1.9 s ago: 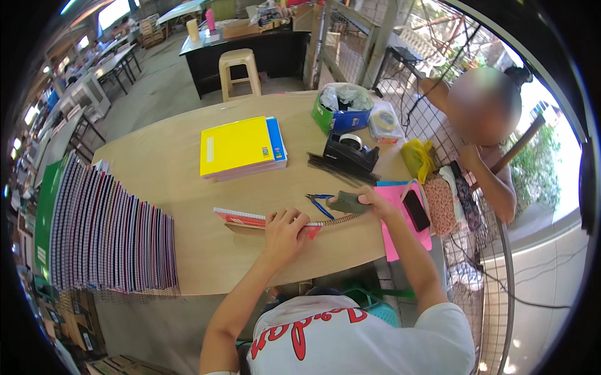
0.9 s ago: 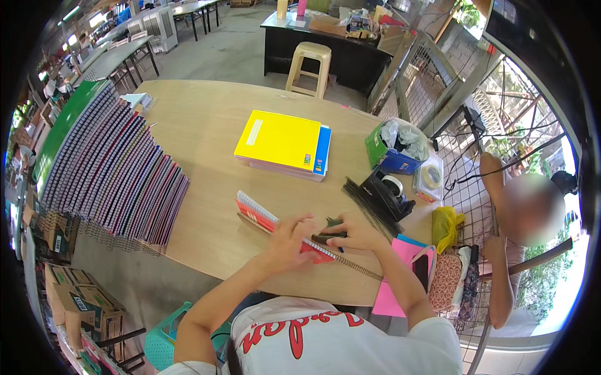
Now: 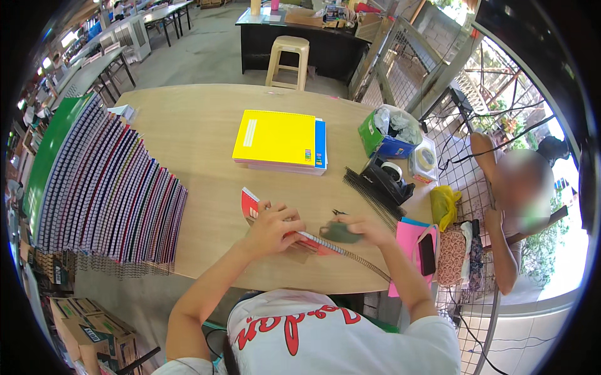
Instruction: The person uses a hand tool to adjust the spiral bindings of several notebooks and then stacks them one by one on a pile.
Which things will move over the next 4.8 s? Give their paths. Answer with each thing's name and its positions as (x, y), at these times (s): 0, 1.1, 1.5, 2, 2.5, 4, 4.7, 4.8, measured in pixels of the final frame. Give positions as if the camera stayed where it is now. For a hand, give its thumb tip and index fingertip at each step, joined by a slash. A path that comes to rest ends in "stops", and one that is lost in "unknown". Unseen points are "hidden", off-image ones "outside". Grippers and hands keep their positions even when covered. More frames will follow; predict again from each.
dark green rubber pad: (342, 232) (313, 229) (306, 219) (293, 204) (293, 199) (282, 204) stops
blue-handled pliers: (338, 214) (338, 214) (338, 214) (338, 214) (338, 214) (295, 177) (245, 161) (240, 161)
metal spiral coil: (346, 253) (321, 246) (322, 242) (314, 236) (311, 225) (303, 223) (309, 223) (308, 222)
left hand: (302, 238)/(298, 232) (274, 221)/(268, 210) (272, 218)/(267, 206) (261, 213)/(255, 201) (248, 203)/(244, 194) (256, 208)/(253, 197) (260, 206)/(254, 183) (260, 205)/(252, 182)
right hand: (352, 233)/(334, 229) (318, 229)/(304, 218) (314, 214)/(300, 206) (293, 218)/(282, 205) (286, 208)/(278, 197) (306, 193)/(306, 171) (263, 188)/(260, 185) (260, 187)/(255, 183)

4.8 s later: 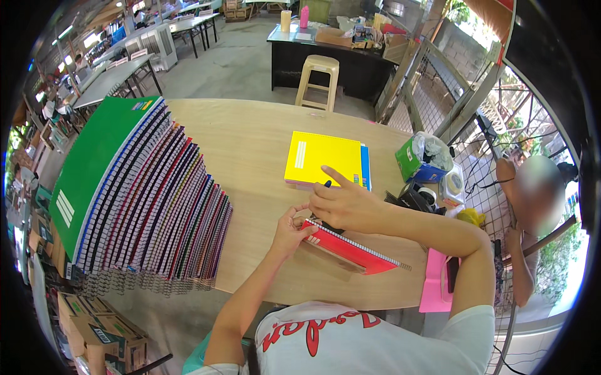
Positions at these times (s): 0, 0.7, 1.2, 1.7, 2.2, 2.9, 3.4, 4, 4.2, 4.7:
red notebook: (350, 250) (350, 250) (352, 250) (353, 193) (59, 129) (91, 171) (96, 155) stops
yellow notebook: (324, 158) (324, 158) (324, 158) (324, 158) (324, 158) (324, 158) (324, 158) (321, 162) (327, 149) (286, 202)
blue-handled pliers: (325, 189) (321, 193) (338, 225) (443, 176) (157, 28) (159, 97) (374, 217) (382, 240) stops
metal spiral coil: (357, 244) (357, 244) (363, 242) (348, 151) (92, 150) (108, 205) (107, 168) stops
slotted wooden stand: (336, 262) (336, 262) (336, 262) (336, 262) (336, 262) (336, 262) (336, 262) (333, 239) (336, 243) (336, 243)
left hand: (317, 227)/(309, 205) (317, 227)/(306, 203) (320, 225)/(305, 200) (277, 206)/(211, 197) unknown
right hand: (328, 212)/(323, 208) (327, 214)/(322, 212) (339, 228)/(336, 210) (404, 185)/(434, 150) (126, 37)/(140, 19) (141, 126)/(157, 102) (363, 222)/(371, 208) (346, 266)/(345, 238) (364, 221)/(379, 195) (326, 218)/(326, 210)

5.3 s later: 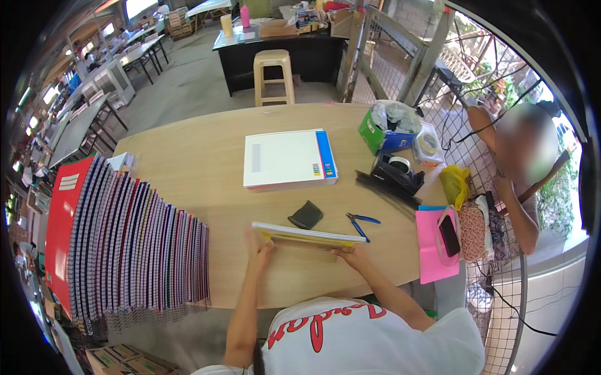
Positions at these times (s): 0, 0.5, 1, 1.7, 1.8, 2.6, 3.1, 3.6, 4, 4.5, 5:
dark green rubber pad: (306, 215) (306, 215) (306, 215) (306, 215) (306, 215) (306, 215) (306, 215) (306, 215) (306, 215) (306, 215) (322, 210)
metal spiral coil: hidden hidden hidden (397, 195) (400, 193) (377, 234) (387, 234) (387, 229) (383, 241) (387, 259) (381, 241)
left hand: (271, 246)/(256, 228) (356, 241)/(350, 231) (361, 236)/(354, 228) (351, 236)/(352, 234) (349, 237)/(351, 235) (347, 243)/(349, 241) (348, 241)/(350, 239) (351, 240)/(352, 237) (349, 241)/(351, 237) (356, 252)/(355, 245) (344, 243)/(340, 239)
right hand: (332, 255)/(334, 241) (372, 199)/(375, 190) (377, 197)/(378, 191) (384, 188)/(384, 180) (387, 184)/(385, 174) (365, 240)/(360, 235) (362, 245)/(360, 241) (365, 240)/(364, 235) (362, 245)/(360, 237) (351, 219)/(351, 213) (326, 221)/(325, 209)

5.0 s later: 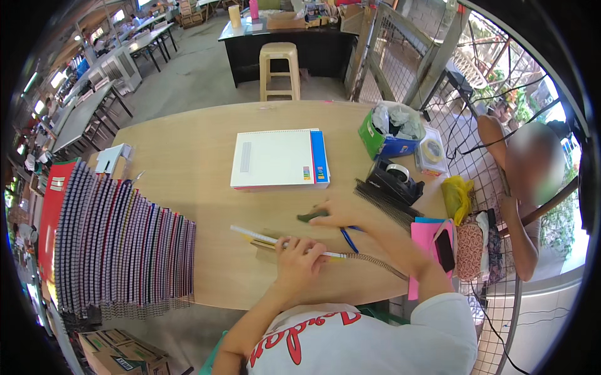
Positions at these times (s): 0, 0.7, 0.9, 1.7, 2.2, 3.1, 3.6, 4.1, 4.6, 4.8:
yellow notebook: (285, 246) (288, 246) (288, 244) (301, 247) (296, 246) (294, 245) (297, 243) (300, 245) (309, 240) (303, 240)
dark green rubber pad: (313, 216) (358, 237) (356, 244) (336, 232) (317, 241) (289, 227) (287, 220) (267, 226) (286, 217) (286, 217)
blue-handled pliers: (348, 234) (348, 234) (348, 234) (348, 234) (348, 234) (348, 234) (348, 234) (348, 234) (352, 235) (356, 201)
metal spiral coil: (368, 259) (357, 261) (357, 257) (346, 254) (339, 259) (317, 260) (313, 251) (306, 249) (307, 237) (306, 238)
left hand: (329, 256)/(325, 252) (327, 258)/(327, 241) (326, 257)/(328, 233) (301, 247)/(296, 242) (297, 250)/(289, 231) (274, 243)/(258, 228) (262, 235)/(247, 218) (253, 233)/(240, 217) (260, 226)/(253, 220) (256, 228)/(252, 220)
right hand: (315, 228)/(316, 215) (355, 247)/(340, 239) (353, 250)/(338, 243) (342, 243)/(333, 231) (322, 249)/(308, 236) (290, 240)/(281, 227) (285, 234)/(275, 223) (271, 230)/(263, 220) (354, 238)/(362, 224) (357, 210)/(360, 193)

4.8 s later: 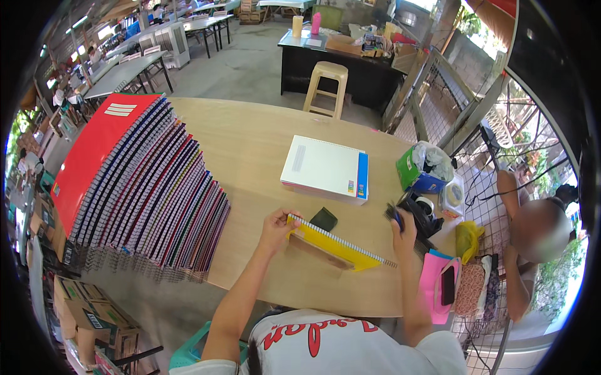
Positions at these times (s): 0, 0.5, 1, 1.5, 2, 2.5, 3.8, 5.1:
yellow notebook: (334, 245) (336, 246) (338, 243) (349, 151) (35, 281) (81, 143) (103, 141) (103, 141)
white notebook: (321, 166) (321, 166) (321, 166) (321, 166) (321, 166) (321, 166) (320, 161) (323, 237)
blue-handled pliers: (395, 217) (303, 185) (320, 203) (448, 173) outside (147, 68) (393, 253) (393, 253)
metal spiral coil: (343, 241) (345, 242) (342, 231) (359, 70) hidden (66, 116) hidden hidden
left hand: (300, 222)/(298, 214) (303, 219)/(296, 202) (306, 219)/(292, 198) (281, 231)/(229, 188) unknown
right hand: (389, 228)/(395, 213) (311, 204)/(302, 200) (328, 218)/(329, 201) (421, 167)/(436, 128) (233, 10)/outside (141, 83)/(147, 66) (351, 235)/(365, 212) (338, 261)/(341, 244)

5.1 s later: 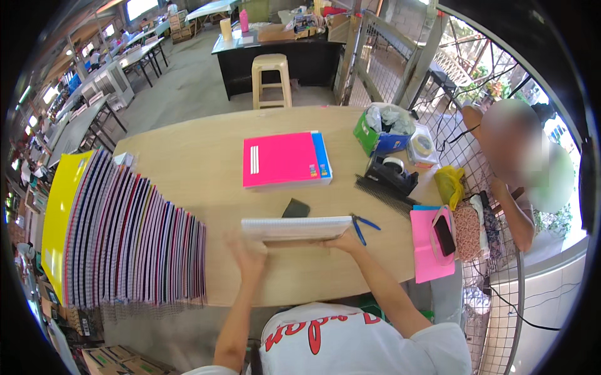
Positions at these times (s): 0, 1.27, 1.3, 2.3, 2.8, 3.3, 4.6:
white notebook: (296, 228) (291, 235) (291, 236) (290, 238) (289, 243) (294, 246) (294, 239)
dark green rubber pad: (296, 209) (296, 209) (296, 209) (296, 209) (296, 209) (309, 203) (367, 209)
metal spiral coil: hidden (379, 215) (378, 218) (381, 233) (371, 239) (378, 243) (369, 242)
left hand: (266, 251)/(250, 229) (337, 233)/(339, 229) (337, 234)/(339, 231) (338, 240)/(339, 236) (346, 247)/(342, 234) (350, 243)/(346, 238) (351, 243)/(350, 235)
right hand: (319, 246)/(318, 228) (359, 223)/(350, 219) (359, 224)/(349, 220) (353, 244)/(348, 232) (335, 222)/(328, 202) (319, 219)/(306, 208) (389, 207)/(362, 211)

